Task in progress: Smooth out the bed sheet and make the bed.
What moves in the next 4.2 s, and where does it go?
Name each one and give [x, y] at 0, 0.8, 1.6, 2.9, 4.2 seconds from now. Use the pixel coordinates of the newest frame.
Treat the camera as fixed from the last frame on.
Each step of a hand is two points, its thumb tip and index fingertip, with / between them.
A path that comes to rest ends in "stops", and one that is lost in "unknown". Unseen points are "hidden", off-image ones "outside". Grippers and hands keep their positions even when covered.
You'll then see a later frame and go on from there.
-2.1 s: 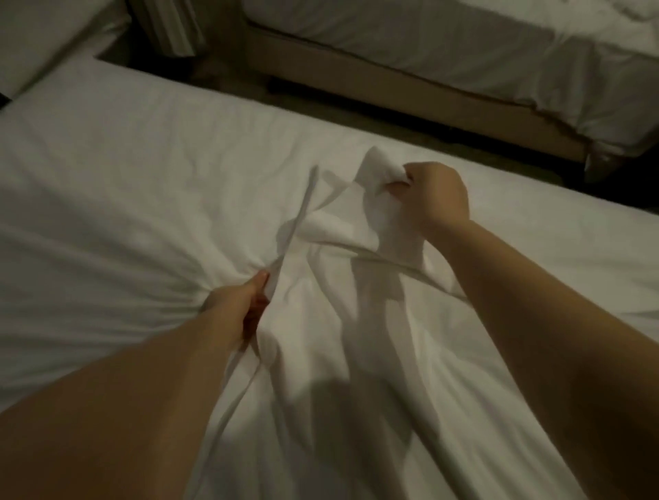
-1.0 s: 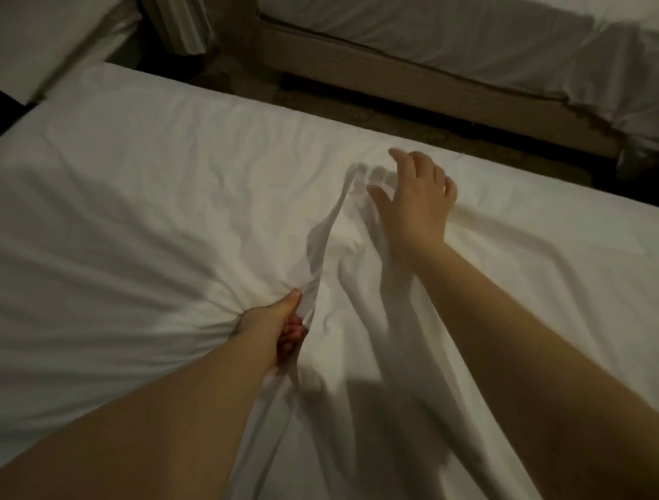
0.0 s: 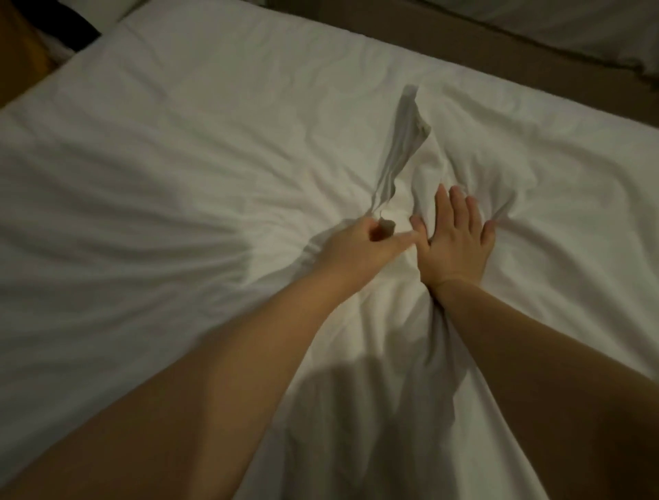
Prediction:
white folded bed sheet: [422, 340] [477, 362] [599, 331] [584, 327] [582, 303]
left hand: [411, 228]/[391, 224] [362, 255]/[330, 231] [561, 212]/[557, 184] [563, 204]/[550, 177] [553, 207]/[547, 176]
right hand: [416, 214]/[442, 185] [491, 243]/[515, 210] outside outside outside

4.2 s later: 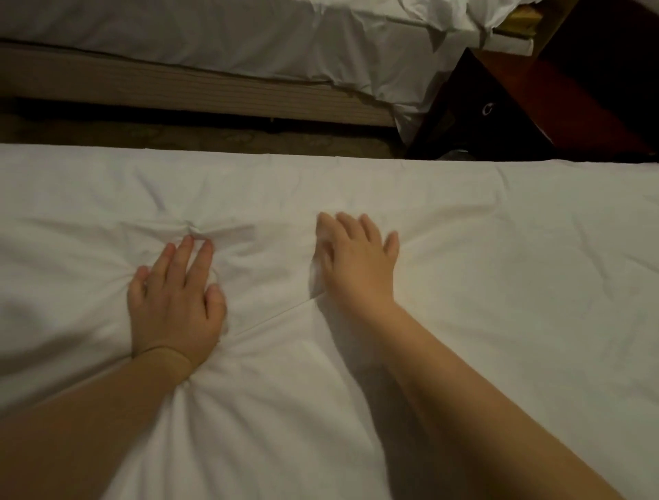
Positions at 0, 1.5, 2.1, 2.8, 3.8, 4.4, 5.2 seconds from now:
white folded bed sheet: [278, 381] [248, 405] [237, 428] [251, 418] [241, 487] outside hidden
left hand: [211, 283]/[202, 244] [205, 242]/[204, 220] [157, 212]/[154, 207] [185, 208]/[164, 221] [126, 368]/[122, 315] unknown
right hand: [322, 238]/[318, 215] [234, 328]/[252, 291] [238, 325]/[258, 285] [238, 323]/[257, 287] [232, 317]/[253, 269] unknown

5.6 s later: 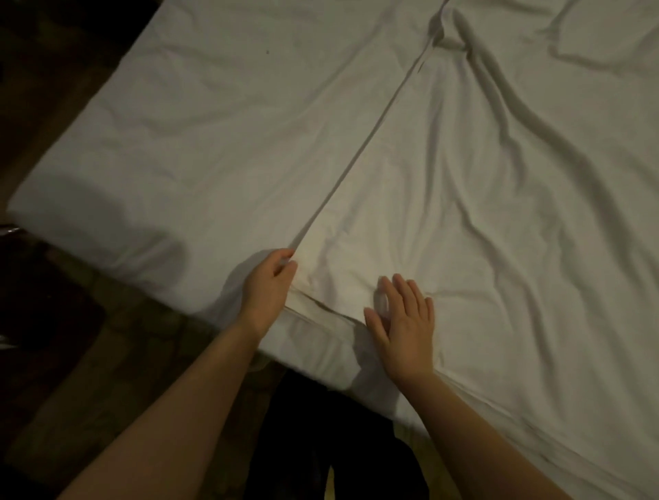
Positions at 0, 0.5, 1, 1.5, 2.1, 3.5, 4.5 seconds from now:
white folded bed sheet: [515, 206] [500, 211] [497, 218] [513, 215] [560, 241] outside [579, 280]
left hand: [293, 261]/[296, 252] [282, 279]/[285, 281] [334, 262]/[352, 271] [302, 294]/[300, 286] [351, 313]/[361, 314] [575, 440]/[561, 431] [399, 338]/[399, 340]
right hand: [368, 306]/[381, 282] [359, 315]/[360, 295] [359, 310]/[367, 291] [369, 337]/[370, 333] [490, 379]/[480, 377] outside [601, 459]/[596, 470]

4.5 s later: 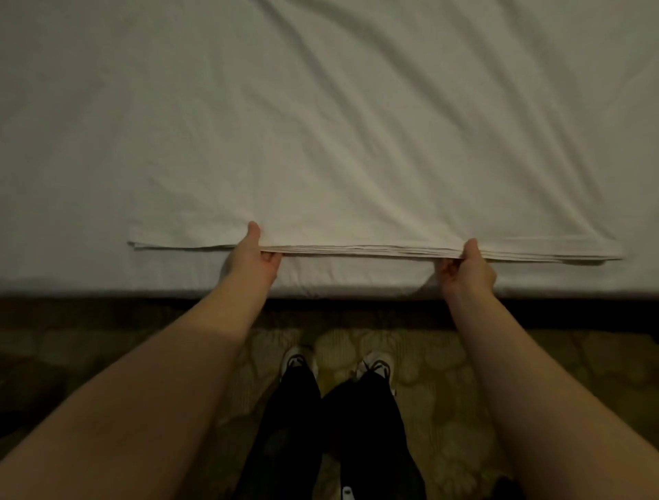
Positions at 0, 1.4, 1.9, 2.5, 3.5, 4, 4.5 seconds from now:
white folded bed sheet: [360, 93] hidden [502, 20] [378, 46] [391, 70] [412, 77] [415, 76]

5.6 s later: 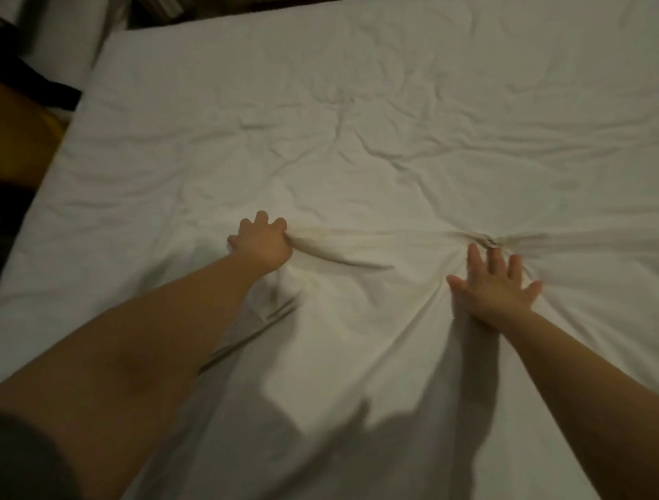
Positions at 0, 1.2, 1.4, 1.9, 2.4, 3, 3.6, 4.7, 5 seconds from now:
white folded bed sheet: [412, 371] [322, 348] [312, 349] [326, 367] [347, 412] [364, 418] [401, 443] [415, 443] [413, 496]
left hand: [280, 241]/[280, 228] [218, 234]/[221, 225] [210, 224]/[199, 214] [212, 244]/[211, 244] [211, 275]/[181, 251] [176, 445]/[158, 424] [185, 498]/[165, 466] outside outside
right hand: [451, 273]/[473, 245] [222, 256]/[239, 230] [217, 262]/[239, 233] [239, 288]/[257, 266] [260, 344]/[277, 310] [258, 463]/[289, 420] outside/[364, 478] outside outside

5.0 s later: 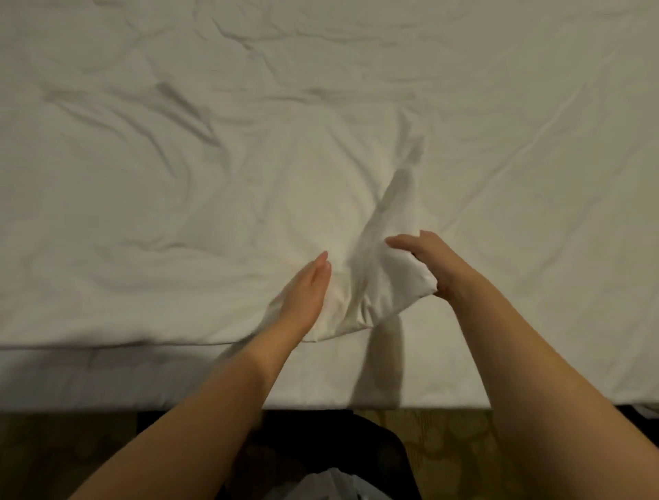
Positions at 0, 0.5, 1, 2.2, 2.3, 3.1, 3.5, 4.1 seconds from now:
white folded bed sheet: [227, 216] [122, 175] [96, 198] [133, 202] [138, 202] [96, 168] [140, 188] [143, 204]
left hand: [326, 261]/[326, 250] [46, 195]/[81, 205] [17, 236]/[55, 251] [73, 77]/[80, 82] [74, 71]/[82, 82] [51, 68]/[35, 42] [78, 84]/[80, 78] [77, 122]/[69, 121]
right hand: [386, 244]/[384, 245] [42, 206]/[83, 175] outside/[19, 259] [137, 127]/[149, 113] [143, 119]/[160, 106] [169, 94]/[174, 92] [211, 90]/[231, 99] [228, 89]/[240, 94]

